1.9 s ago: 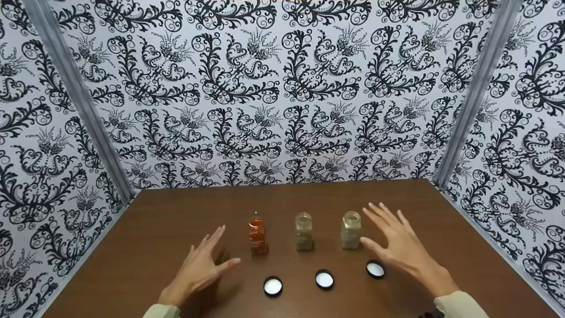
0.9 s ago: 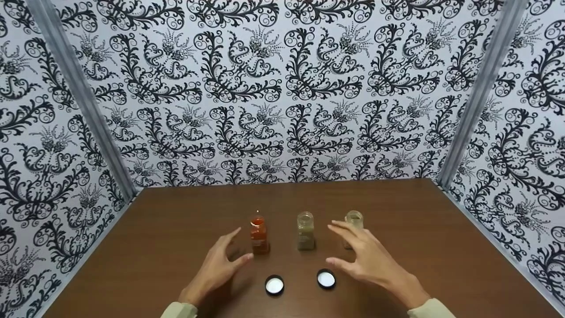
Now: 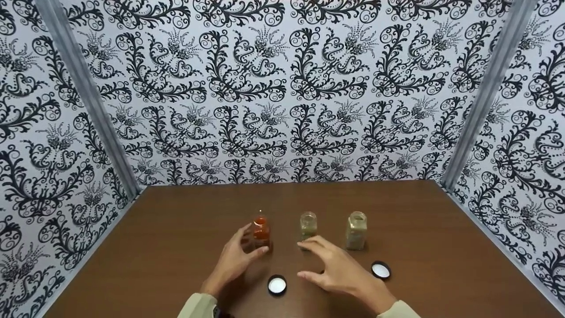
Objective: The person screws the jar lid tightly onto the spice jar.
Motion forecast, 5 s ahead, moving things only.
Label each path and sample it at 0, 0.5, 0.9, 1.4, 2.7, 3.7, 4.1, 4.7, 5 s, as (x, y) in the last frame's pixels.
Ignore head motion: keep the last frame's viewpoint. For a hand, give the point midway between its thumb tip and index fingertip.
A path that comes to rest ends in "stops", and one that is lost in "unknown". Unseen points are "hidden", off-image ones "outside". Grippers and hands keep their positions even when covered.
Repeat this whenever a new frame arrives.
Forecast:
black jar lid with white liner: (277, 284) (277, 284) (277, 284) (277, 284) (271, 260) (263, 236) (259, 231) (260, 223) (259, 222)
right hand: (299, 260) (281, 268) (273, 273) (270, 284) (269, 264) (261, 238) (258, 233) (258, 225) (258, 223)

